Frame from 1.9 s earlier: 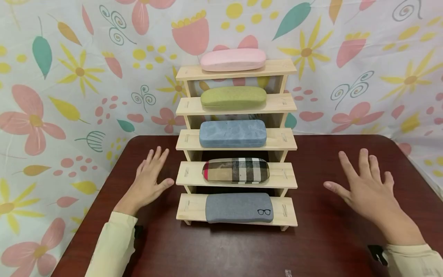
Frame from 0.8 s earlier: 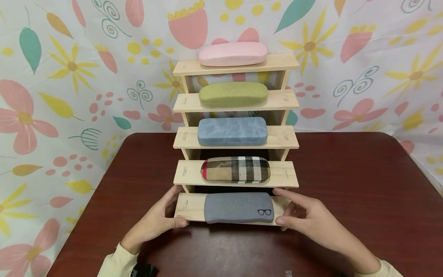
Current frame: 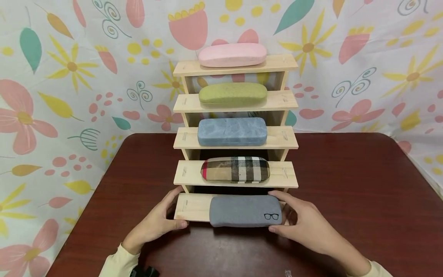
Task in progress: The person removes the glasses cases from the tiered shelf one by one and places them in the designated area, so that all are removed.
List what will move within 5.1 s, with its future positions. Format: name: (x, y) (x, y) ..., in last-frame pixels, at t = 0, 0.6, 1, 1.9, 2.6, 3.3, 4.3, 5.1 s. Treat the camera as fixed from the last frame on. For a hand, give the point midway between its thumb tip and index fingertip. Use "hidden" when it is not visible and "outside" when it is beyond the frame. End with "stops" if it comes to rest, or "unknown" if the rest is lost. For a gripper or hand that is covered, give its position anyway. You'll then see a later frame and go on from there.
gray glasses case with glasses logo: (246, 211) (294, 215) (320, 213) (344, 208) stops
plaid glasses case: (235, 170) (235, 170) (235, 170) (235, 170) (235, 170) (235, 170) (242, 171) (267, 172)
right hand: (275, 210) (327, 211) (354, 208) (373, 208) (370, 188) (290, 170) (266, 171) (292, 170)

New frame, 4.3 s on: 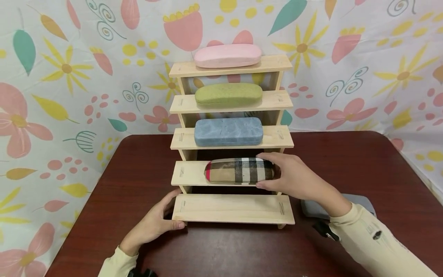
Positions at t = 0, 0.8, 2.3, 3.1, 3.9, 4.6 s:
plaid glasses case: (239, 171) (263, 171) (325, 168) (336, 181) (329, 182) (329, 183)
right hand: (263, 170) (288, 168) (353, 168) (359, 177) (350, 178) (349, 178)

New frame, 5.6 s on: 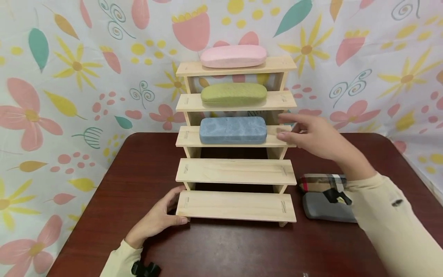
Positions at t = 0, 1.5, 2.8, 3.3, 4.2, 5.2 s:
blue glasses case: (233, 130) (276, 130) (323, 133) (333, 135) (329, 162) (324, 164)
right hand: (285, 127) (304, 126) (354, 134) (361, 139) (354, 161) (343, 160)

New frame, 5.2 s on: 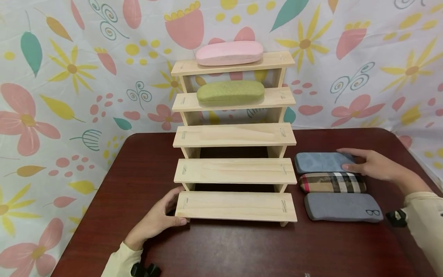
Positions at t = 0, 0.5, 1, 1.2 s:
right hand: (346, 157) (345, 127) (300, 88) (281, 85)

